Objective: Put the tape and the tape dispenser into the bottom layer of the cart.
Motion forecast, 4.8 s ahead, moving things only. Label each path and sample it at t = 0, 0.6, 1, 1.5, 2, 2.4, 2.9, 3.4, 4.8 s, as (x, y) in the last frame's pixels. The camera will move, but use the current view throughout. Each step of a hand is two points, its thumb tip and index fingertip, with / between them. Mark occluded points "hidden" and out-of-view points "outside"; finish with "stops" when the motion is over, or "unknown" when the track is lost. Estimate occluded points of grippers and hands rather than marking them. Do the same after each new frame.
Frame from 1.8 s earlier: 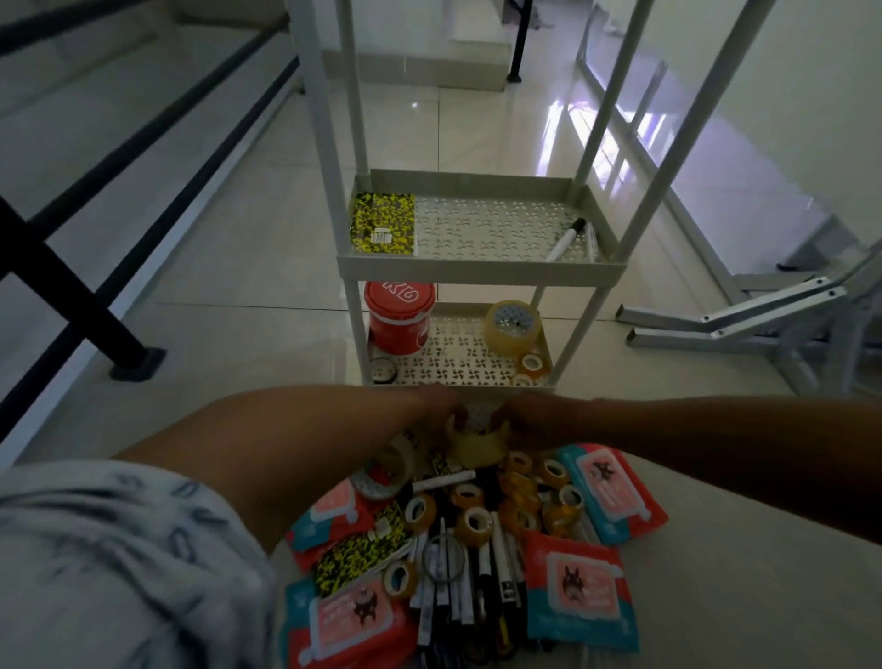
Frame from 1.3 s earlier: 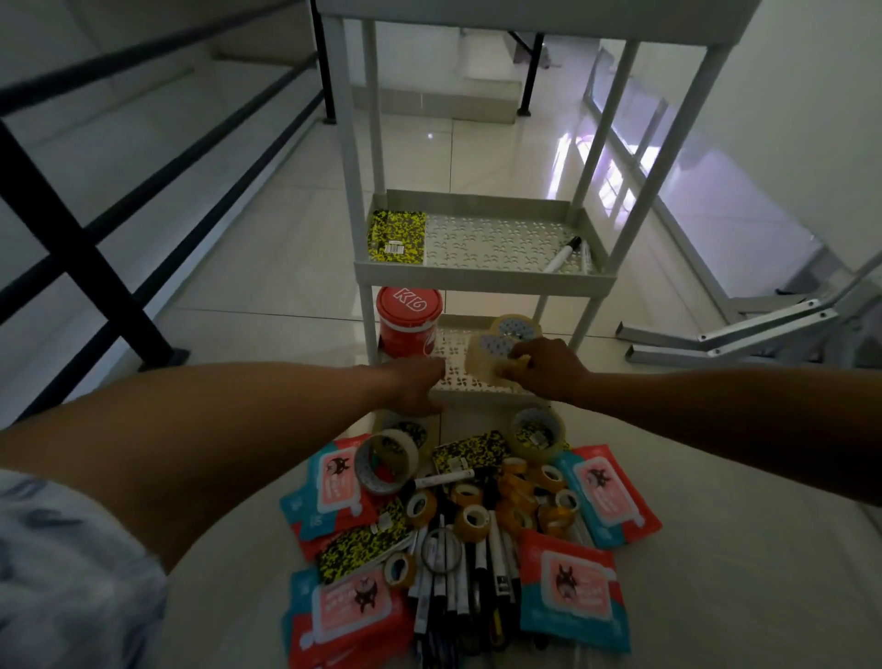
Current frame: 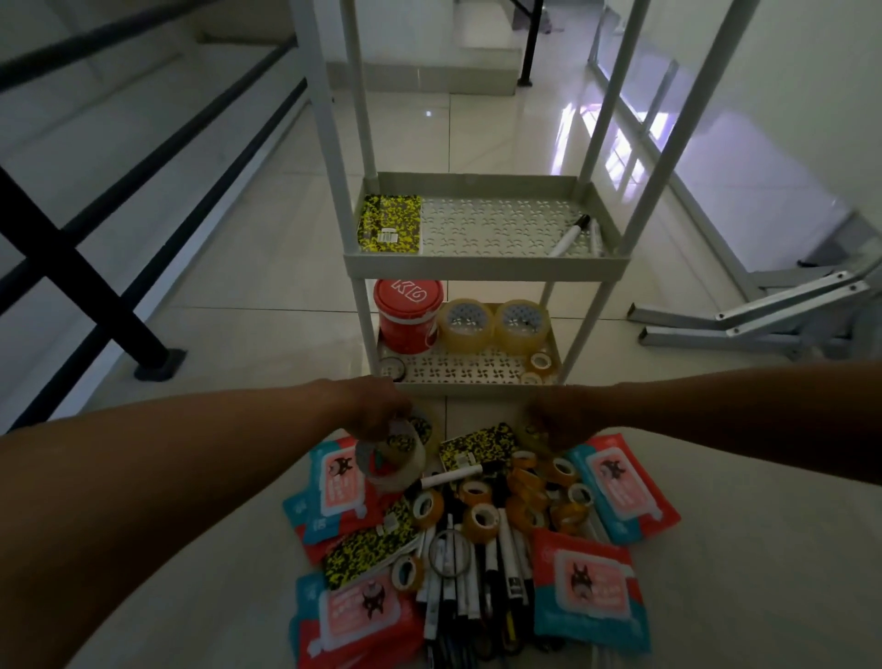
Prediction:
large clear packing tape roll: (533, 430) (513, 405) (475, 307) (463, 310) stops
large clear packing tape roll: (418, 426) (421, 433) (423, 428) (425, 422) (471, 373) (514, 326) (524, 306) stops
whitish wide tape roll: (391, 457) (391, 457) (391, 457) (391, 457) (391, 457) (391, 457) (391, 457) (391, 457) (456, 337)
left hand: (389, 428)/(399, 417) (418, 443)/(410, 445) (455, 441)/(442, 441) (432, 415)/(431, 403) (472, 345)/(462, 356) (468, 364)/(473, 347) (479, 363)/(467, 325) (482, 352)/(463, 321) (398, 327)/(402, 368)
right hand: (550, 441)/(555, 437) (520, 406)/(520, 401) (488, 326)/(484, 312) (480, 338)/(487, 302) (456, 391)/(448, 358) (497, 353)/(529, 339) (513, 319)/(530, 303) (519, 322)/(526, 319) (470, 344)/(467, 348)

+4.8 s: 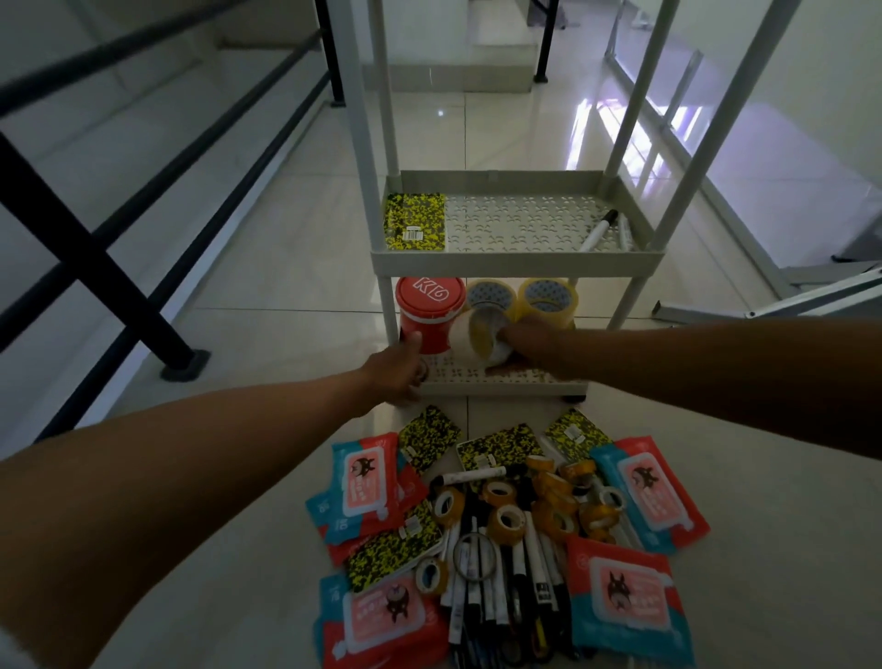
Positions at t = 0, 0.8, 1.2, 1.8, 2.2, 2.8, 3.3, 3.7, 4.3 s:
whitish wide tape roll: (481, 337) (449, 305) (434, 290) stops
yellow-black patterned notebook: (427, 436) (427, 436) (427, 436) (439, 427) (439, 407) (457, 416) (459, 431) (447, 437) (443, 434)
yellow-black patterned notebook: (499, 448) (499, 448) (499, 448) (493, 451) (508, 418) (498, 409) (484, 413) (457, 416) (450, 416)
yellow-black patterned notebook: (576, 435) (576, 435) (576, 435) (576, 435) (576, 435) (576, 435) (576, 435) (570, 437) (550, 450)
left hand: (423, 327)/(425, 368) (431, 377)/(412, 419) (422, 423)/(398, 433) (425, 457)/(415, 422) (436, 412)/(430, 383) (457, 384)/(460, 382) (480, 386)/(490, 381) (458, 422)/(459, 393) (453, 422)/(451, 400)

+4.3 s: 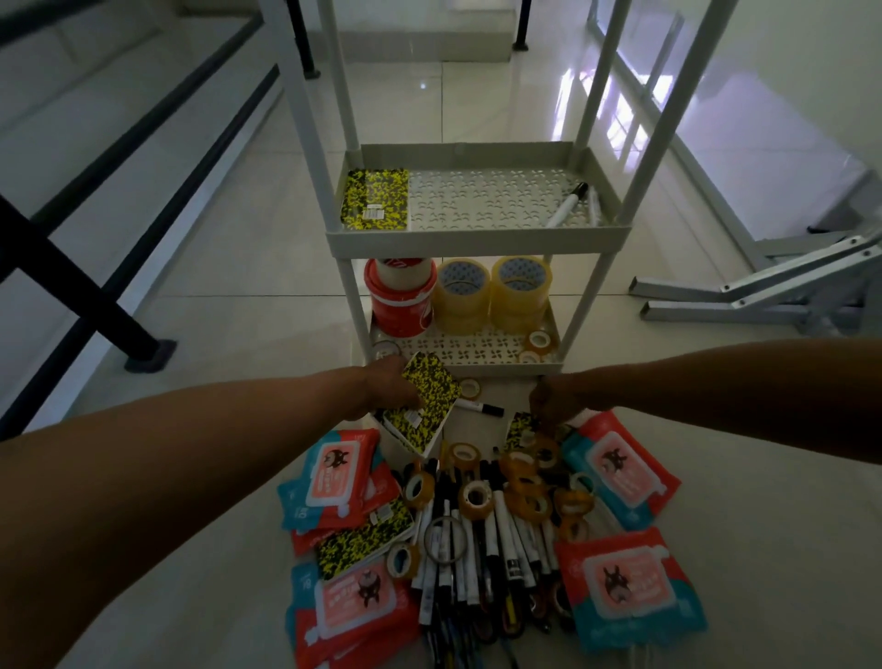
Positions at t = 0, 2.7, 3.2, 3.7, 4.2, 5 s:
yellow-black patterned notebook: (402, 421) (424, 385) (451, 324) (416, 173) (376, 189) (375, 194)
yellow-black patterned notebook: (420, 400) (424, 380) (451, 321) (417, 162) (375, 183) (375, 190)
yellow-black patterned notebook: (525, 430) (426, 387) (452, 329) (413, 180) (374, 194) hidden
left hand: (424, 406)/(422, 384) (404, 394)/(404, 371) (422, 300)/(425, 347) (429, 342)/(419, 374) (432, 369)/(418, 397) (407, 419)/(393, 416)
right hand: (537, 429)/(539, 422) (434, 392)/(441, 384) (460, 322)/(457, 296) (428, 137)/(432, 161) (396, 185)/(403, 205) (461, 313)/(457, 310)

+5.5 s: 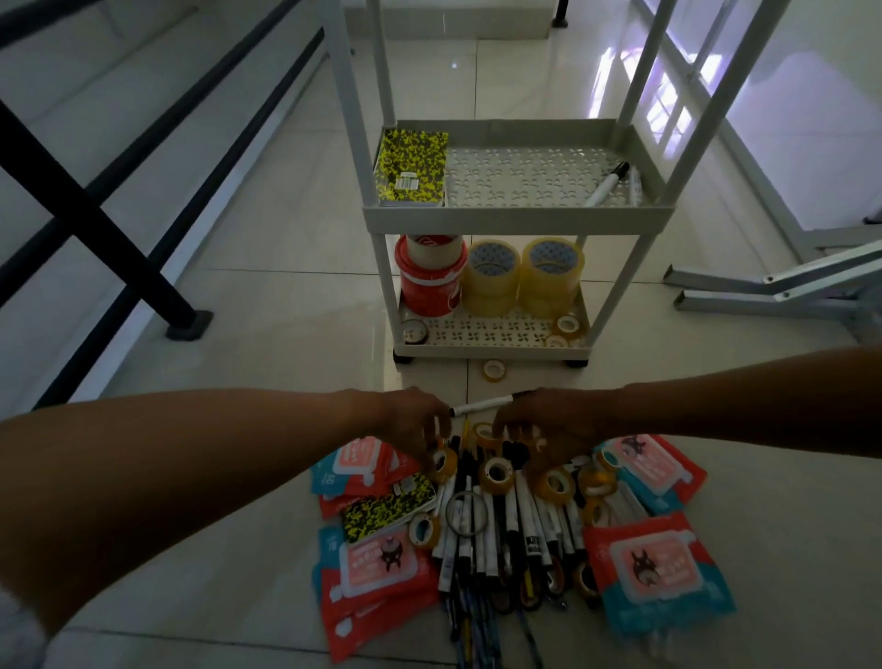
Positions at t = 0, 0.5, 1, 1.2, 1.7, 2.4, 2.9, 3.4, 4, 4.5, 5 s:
small orange tape roll: (441, 463) (444, 455) (450, 382) (452, 377) (459, 359) (475, 323) (500, 326) (505, 324) stops
small orange tape roll: (496, 475) (504, 472) (505, 386) (511, 364) (511, 361) (520, 320) (535, 325) stops
left hand: (437, 471)/(446, 436) (448, 471)/(446, 435) (460, 407)/(464, 364) (460, 402)/(463, 359) (458, 384)/(467, 346) (487, 336)/(474, 306) (504, 333)/(483, 317) (491, 339)/(494, 333) (502, 346)/(516, 336) (500, 351)/(503, 342) (488, 439)/(488, 419)
right hand: (523, 469)/(496, 433) (504, 487)/(483, 459) (501, 403)/(499, 370) (509, 383)/(510, 349) (507, 379)/(508, 348) (511, 317)/(532, 311) (542, 344)/(561, 323) (532, 341)/(543, 318) (558, 342)/(543, 332) (543, 422)/(532, 401) (554, 494)/(529, 445)

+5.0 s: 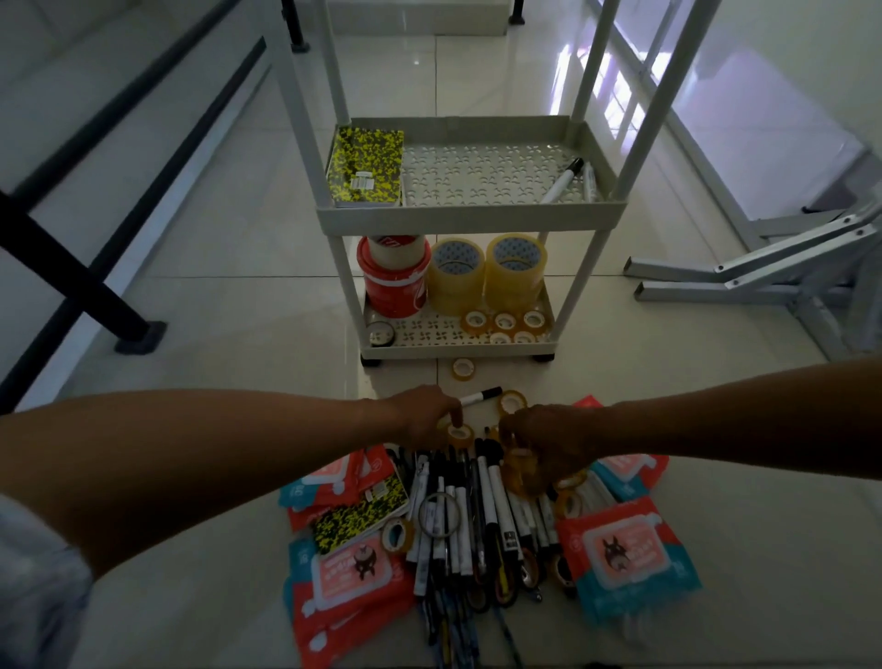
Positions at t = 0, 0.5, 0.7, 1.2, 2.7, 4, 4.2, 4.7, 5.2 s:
small orange tape roll: (459, 436) (467, 432) (459, 426) (441, 362) (460, 310) (462, 312) (470, 313) (479, 313) (479, 315)
bunch of small orange tape rolls: (522, 466) (530, 478) (526, 483) (506, 414) (478, 307) (493, 314) (497, 314) stops
left hand: (458, 439)/(458, 418) (463, 444)/(458, 427) (463, 438)/(448, 422) (437, 388)/(449, 350) (477, 324)/(464, 306) (474, 318)/(453, 301) (473, 325)/(459, 302) (500, 317)/(477, 303) (474, 328)/(481, 314)
right hand: (525, 489)/(500, 441) (529, 486)/(498, 447) (524, 480)/(492, 449) (510, 407)/(504, 398) (478, 302)/(493, 298) (479, 324)/(492, 307) (495, 319)/(492, 303) (502, 325)/(501, 322) (502, 321)/(510, 328)

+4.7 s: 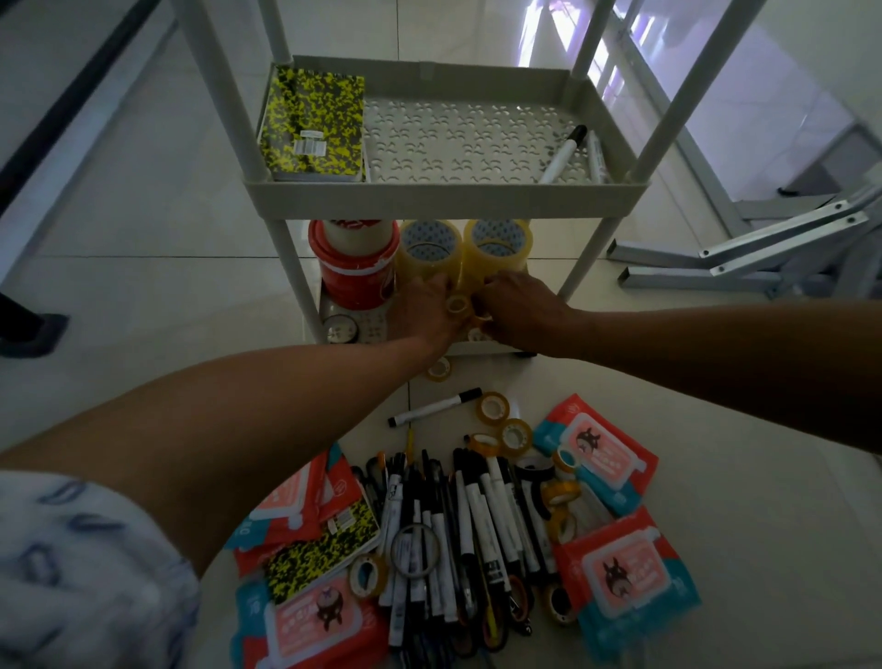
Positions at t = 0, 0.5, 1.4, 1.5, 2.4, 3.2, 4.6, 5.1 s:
small orange tape roll: (456, 306) (456, 308) (424, 320) (424, 320) (424, 320) (424, 320) (424, 320) hidden
small orange tape roll: (492, 407) (492, 407) (492, 407) (492, 407) (496, 407) (475, 386) (398, 372) (400, 350)
bunch of small orange tape rolls: (514, 436) (514, 436) (514, 436) (512, 439) (512, 427) (503, 432) (466, 310) (430, 309)
left hand: (482, 312)/(454, 294) (451, 324)/(458, 306) (465, 377)/(472, 371) (468, 421)/(475, 408) (497, 407)/(482, 394) (487, 400)/(482, 374) (409, 392)/(412, 359) (406, 359)/(408, 333)
right hand: (484, 321)/(482, 316) (483, 315)/(492, 324) (507, 417)/(506, 410) (528, 462)/(532, 447) (525, 421)/(525, 411) (503, 447)/(500, 404) (459, 337)/(465, 299) (413, 329)/(422, 302)

